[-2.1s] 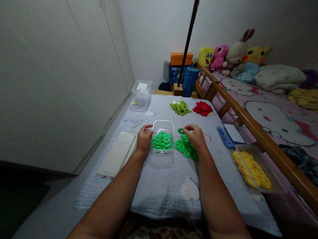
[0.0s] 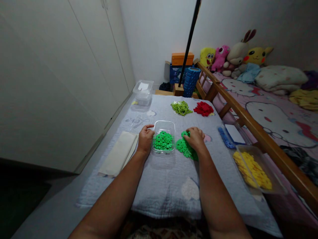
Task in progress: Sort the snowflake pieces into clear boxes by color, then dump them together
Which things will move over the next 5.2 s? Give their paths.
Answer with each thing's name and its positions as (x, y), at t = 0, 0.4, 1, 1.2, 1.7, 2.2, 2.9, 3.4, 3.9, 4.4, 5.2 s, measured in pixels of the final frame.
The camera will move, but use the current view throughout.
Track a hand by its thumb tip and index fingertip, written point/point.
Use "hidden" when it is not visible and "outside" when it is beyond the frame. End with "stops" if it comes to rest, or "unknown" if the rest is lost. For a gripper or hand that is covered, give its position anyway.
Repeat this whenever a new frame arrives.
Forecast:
green snowflake piece: (184, 135) (184, 135) (172, 128) (168, 133) (167, 135) hidden hidden hidden hidden hidden hidden
green snowflake piece: hidden hidden hidden hidden hidden hidden (184, 138) (174, 128) (168, 135) hidden hidden
green snowflake piece: hidden hidden hidden hidden hidden hidden hidden hidden hidden (186, 134) (180, 127)
right hand: (185, 136)/(185, 133) (186, 134)/(185, 133) (177, 129)/(175, 130) (172, 132)/(169, 132) (171, 132)/(169, 133) (188, 135)/(189, 132) (187, 137)/(187, 136) (177, 129)/(178, 131) (171, 133)/(169, 134) (191, 130)/(189, 129) (183, 127)/(183, 129)

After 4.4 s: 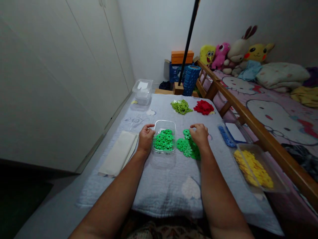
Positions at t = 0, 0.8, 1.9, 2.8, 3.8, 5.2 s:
green snowflake piece: (186, 133) (180, 126) (168, 132) hidden hidden hidden
green snowflake piece: hidden hidden hidden (187, 133) (168, 132) hidden
right hand: (191, 129)/(190, 127) (183, 126)/(183, 128) (179, 126)/(176, 126) (190, 136)/(188, 135) (172, 130)/(169, 132) (188, 130)/(188, 131)

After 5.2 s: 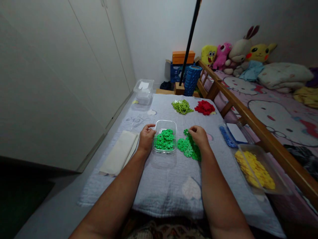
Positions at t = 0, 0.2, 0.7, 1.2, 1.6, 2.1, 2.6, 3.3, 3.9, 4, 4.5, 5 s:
green snowflake piece: (186, 132) (183, 124) (168, 131) (168, 133) hidden hidden hidden hidden hidden hidden hidden hidden
green snowflake piece: hidden hidden hidden hidden (180, 142) (180, 141) (181, 142) (181, 134) (167, 142) (167, 144) hidden hidden
right hand: (188, 130)/(188, 132) (187, 125)/(186, 126) (172, 129)/(169, 131) (177, 127)/(174, 126) (183, 139)/(182, 136) (183, 141)/(182, 140) (183, 140)/(182, 140) (183, 133)/(184, 134) (170, 141)/(168, 141) (173, 137)/(170, 136) (181, 148)/(180, 141) (184, 140)/(183, 139)

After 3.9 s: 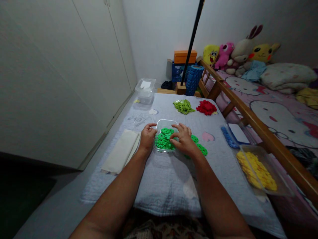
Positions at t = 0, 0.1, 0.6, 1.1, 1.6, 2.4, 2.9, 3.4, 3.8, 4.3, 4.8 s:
green snowflake piece: hidden hidden (182, 145) (183, 142) (171, 134) hidden hidden hidden hidden hidden hidden
green snowflake piece: hidden hidden hidden hidden hidden (185, 143) (184, 143) (174, 131) (169, 139) hidden hidden
right hand: (171, 140)/(169, 141) (174, 136)/(172, 135) (183, 148)/(181, 140) (186, 140)/(185, 139) (174, 132)/(174, 134) (186, 135)/(185, 135) (186, 141)/(185, 140) (178, 131)/(177, 132) (172, 141)/(171, 142) (195, 130)/(193, 128) (192, 137)/(193, 137)

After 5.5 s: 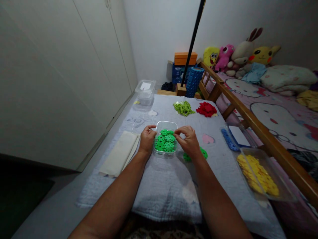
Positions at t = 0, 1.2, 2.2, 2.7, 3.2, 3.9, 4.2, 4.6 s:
green snowflake piece: hidden (187, 145) (171, 133) (169, 137) hidden hidden hidden hidden
green snowflake piece: hidden hidden hidden hidden (190, 141) (189, 139) (187, 127) (169, 139)
right hand: (174, 134)/(173, 136) (186, 148)/(185, 144) (174, 132)/(175, 135) (173, 135)/(171, 135) (193, 133)/(191, 133) (190, 139)/(192, 139) (190, 127)/(191, 129) (172, 136)/(171, 136)

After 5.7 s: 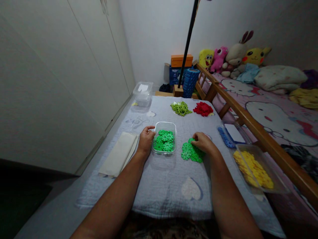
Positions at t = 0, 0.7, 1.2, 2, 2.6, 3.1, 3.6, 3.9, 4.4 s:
green snowflake piece: (191, 142) (174, 131) (161, 134) hidden hidden hidden hidden hidden hidden
green snowflake piece: hidden hidden hidden (186, 147) (186, 145) (183, 135) (168, 145) (168, 146) hidden
right hand: (193, 142)/(194, 141) (178, 132)/(178, 133) (164, 133)/(164, 136) (188, 150)/(188, 145) (188, 141)/(187, 144) (187, 134)/(186, 136) (170, 144)/(169, 145) (182, 137)/(180, 136) (186, 147)/(186, 144)

